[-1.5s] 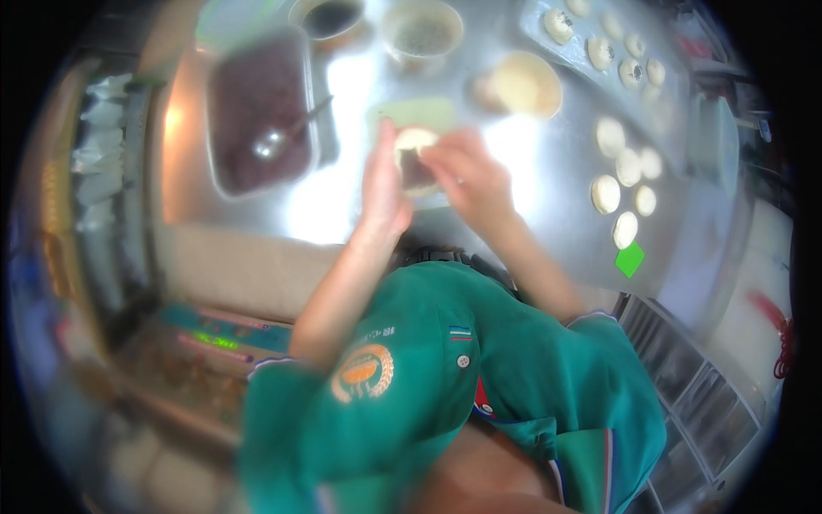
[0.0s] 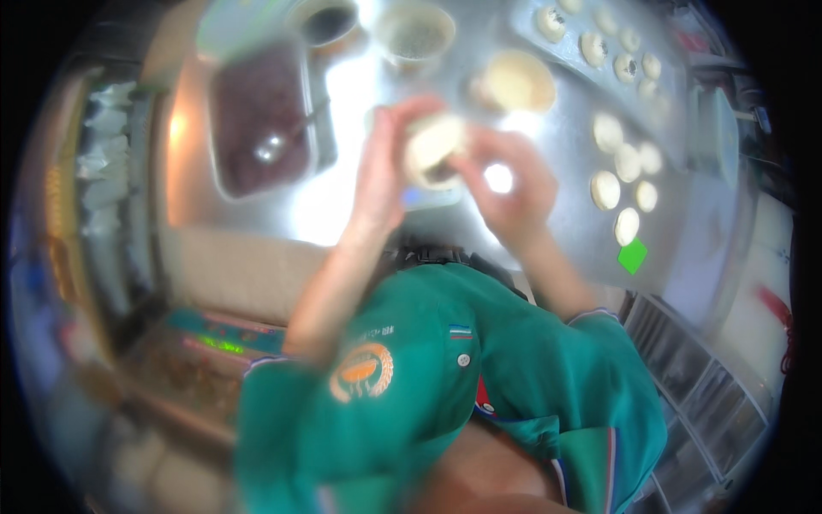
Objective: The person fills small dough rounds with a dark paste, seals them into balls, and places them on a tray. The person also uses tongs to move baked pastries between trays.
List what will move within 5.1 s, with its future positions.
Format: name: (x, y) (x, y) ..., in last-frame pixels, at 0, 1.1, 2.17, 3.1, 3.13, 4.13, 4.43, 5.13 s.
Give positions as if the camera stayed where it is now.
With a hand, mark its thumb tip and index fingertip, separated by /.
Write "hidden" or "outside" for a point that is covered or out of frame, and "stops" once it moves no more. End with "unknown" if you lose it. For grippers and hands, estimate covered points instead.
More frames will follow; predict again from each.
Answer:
filled white dough bun: (434, 150) (432, 175) (451, 193) (494, 165) (502, 165) (514, 78) (514, 96) (483, 90)
left hand: (367, 107)/(440, 112) (385, 134)/(436, 132) (433, 151)/(460, 149) (438, 149)/(474, 134) (441, 154)/(478, 135) (522, 88)/(516, 65) (515, 109)/(517, 84) (468, 47)/(478, 62)
right hand: (449, 167)/(454, 148) (444, 187)/(445, 178) (465, 188)/(462, 174) (501, 165)/(512, 126) (497, 169)/(510, 128) (520, 170)/(518, 161) (535, 161)/(533, 153) (507, 109)/(515, 79)

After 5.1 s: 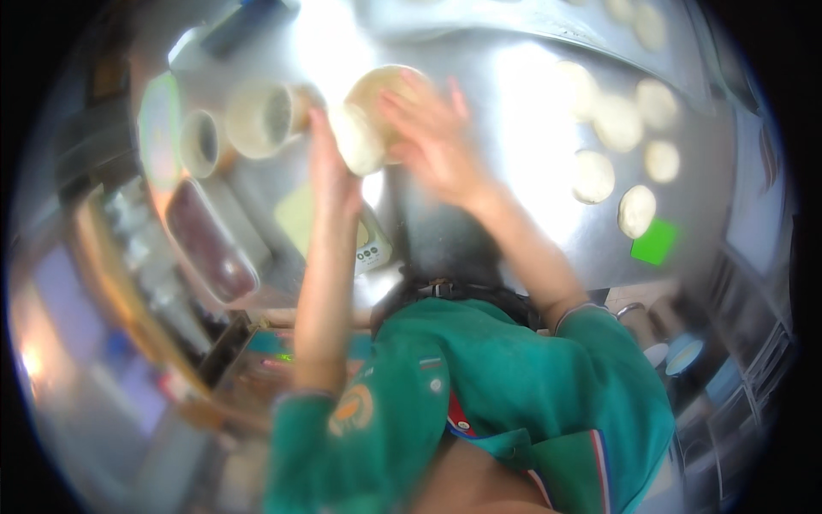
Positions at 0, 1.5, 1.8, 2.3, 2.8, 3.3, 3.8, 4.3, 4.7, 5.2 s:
filled white dough bun: (356, 137) (337, 166) (343, 168) (437, 139) (397, 148) (295, 264) (297, 315) (295, 314) (288, 314) (275, 318)
left hand: (301, 113)/(343, 99) (289, 149)/(327, 132) (295, 150)/(336, 133) (335, 138)/(375, 61) (343, 130)/(392, 104) (259, 261)/(275, 227) (278, 307)/(284, 297) (274, 304)/(285, 296) (271, 308)/(279, 295) (260, 315)/(265, 301)
right hand: (381, 156)/(379, 106) (398, 150)/(395, 128) (376, 186)/(352, 153) (419, 157)/(434, 86) (406, 174)/(392, 118) (282, 333)/(254, 300) (261, 294)/(249, 287) (258, 275)/(249, 275) (244, 275)/(238, 275) (249, 263)/(243, 264)

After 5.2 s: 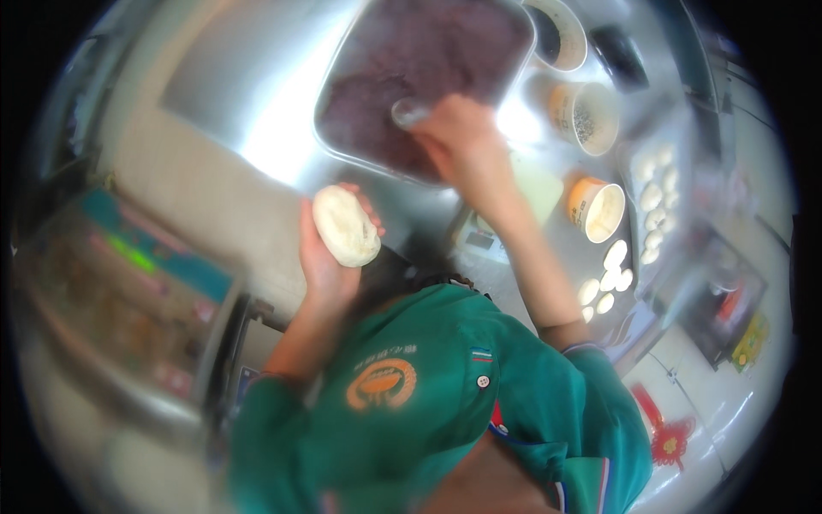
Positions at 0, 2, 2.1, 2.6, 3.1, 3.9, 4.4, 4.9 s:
filled white dough bun: (345, 226) (347, 205) (346, 205) (340, 209) (345, 207) (455, 174) (399, 177) (474, 191)
metal spoon: (414, 114) (446, 122) stops
left hand: (306, 198)/(352, 190) (308, 170)/(355, 167) (308, 170)/(355, 168) (302, 174)/(345, 169) (307, 171)/(355, 167) (419, 105)/(472, 133) (363, 129)/(411, 140) (425, 117)/(478, 140)
right hand: (422, 140)/(419, 133) (465, 20)/(454, 12) (467, 22)/(454, 13) (455, 24)/(455, 25) (447, 33)/(447, 31) (501, 91)/(508, 83) (510, 72)/(505, 70) (509, 172)/(515, 158)

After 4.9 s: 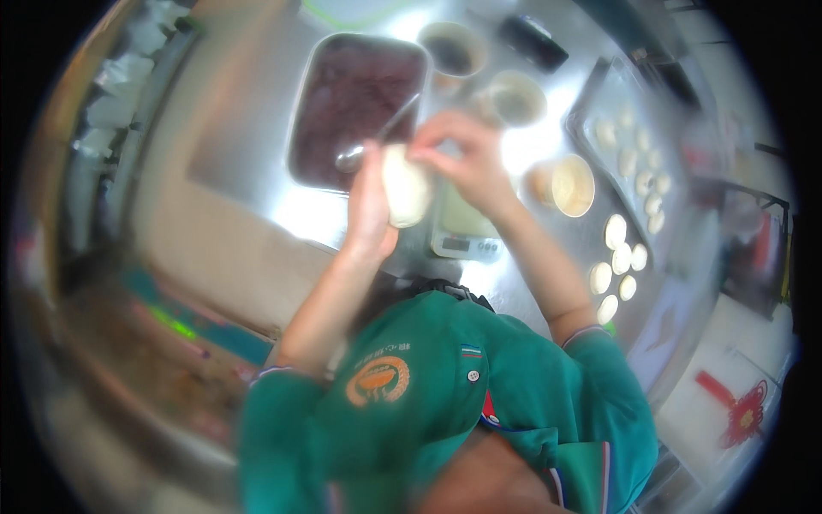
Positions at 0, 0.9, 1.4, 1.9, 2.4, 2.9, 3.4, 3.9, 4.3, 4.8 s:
filled white dough bun: (405, 185) (583, 243) (607, 235) (457, 230) (396, 204) (650, 223) (678, 197) hidden hidden hidden
flat white dough round: (615, 231) (615, 231) (615, 231) (615, 231) (615, 231) (615, 231) (615, 231) (621, 237) (563, 263) (544, 254)
left hand: (357, 146)/(406, 151) (531, 183)/(551, 202) (576, 199)/(569, 201) (409, 202)/(421, 179) (334, 182)/(371, 159) (652, 235)/(650, 187) (554, 216)/(555, 200) (607, 234)/(608, 224) (534, 280)/(554, 266) (551, 271)/(566, 246)
right hand: (413, 156)/(414, 144) (602, 253)/(603, 215) (610, 235)/(595, 204) (488, 161)/(469, 151) (438, 163)/(438, 115) (629, 206)/(615, 192) (669, 185)/(682, 198) (614, 282)/(622, 274) (570, 278)/(575, 270) (551, 287)/(563, 275)

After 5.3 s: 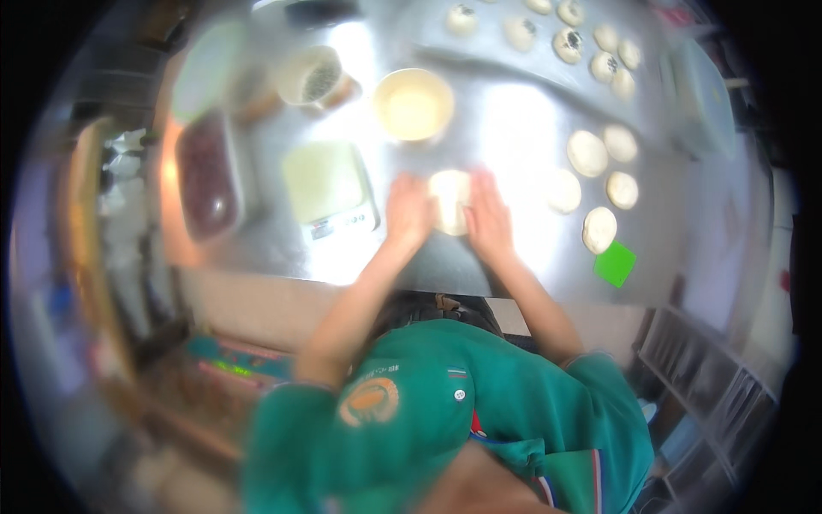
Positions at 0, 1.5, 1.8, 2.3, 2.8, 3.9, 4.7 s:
flat white dough round: (450, 202) (231, 260) (238, 257) (241, 256) (220, 255) (201, 198) (207, 188)
metal spoon: hidden (222, 211) (239, 205) (243, 215) (235, 197) (198, 206) (191, 189)
left hand: (429, 200)/(422, 191) (211, 260)/(224, 240) (219, 251)/(235, 233) (218, 250)/(235, 233) (195, 256)/(209, 234) (183, 205)/(184, 183) (186, 198)/(190, 170)
right hand: (461, 213)/(467, 177) (212, 210)/(214, 203) (240, 216)/(230, 207) (242, 221)/(237, 217) (234, 189)/(230, 193) (216, 223)/(187, 219) (209, 213)/(184, 205)

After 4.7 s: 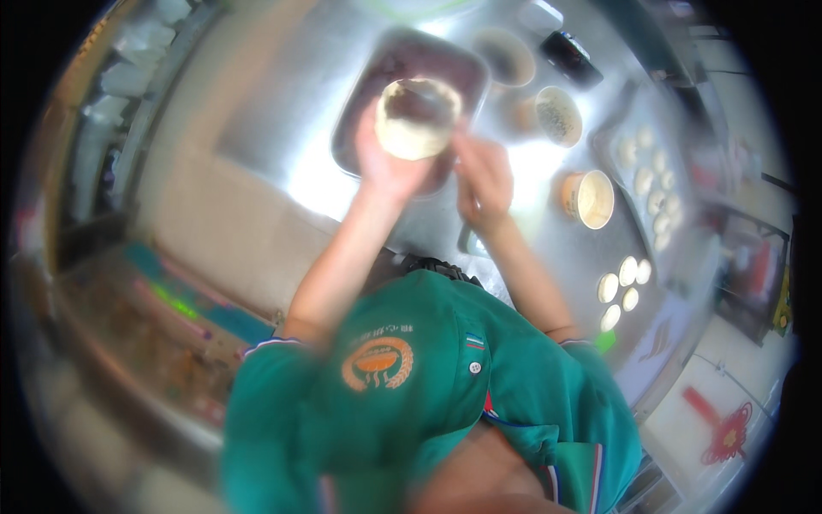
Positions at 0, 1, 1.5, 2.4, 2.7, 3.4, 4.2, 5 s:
flat white dough round: (417, 118) (356, 130) (583, 225) (571, 214) (528, 213) (528, 213) (528, 213) (520, 212)
metal spoon: (446, 118) (426, 143) (435, 146) (435, 146) (435, 146) (453, 130) (426, 176) (560, 225)
metal pan of dark paste: (411, 109) (411, 109) (411, 109) (411, 109) (396, 108) (421, 105) (429, 109) (441, 110)
left hand: (375, 102)/(415, 81) (317, 115)/(345, 94) (506, 167)/(538, 169) (409, 207)/(394, 180) (331, 151)/(310, 138) (369, 156)/(351, 133) (410, 180)/(374, 141) (507, 199)/(512, 164)
right hand: (451, 166)/(457, 139) (461, 144)/(463, 132) (567, 217)/(554, 185) (510, 182)/(526, 165) (560, 200)/(555, 193) (476, 118)/(476, 112) (442, 195)/(435, 181) (565, 255)/(568, 242)

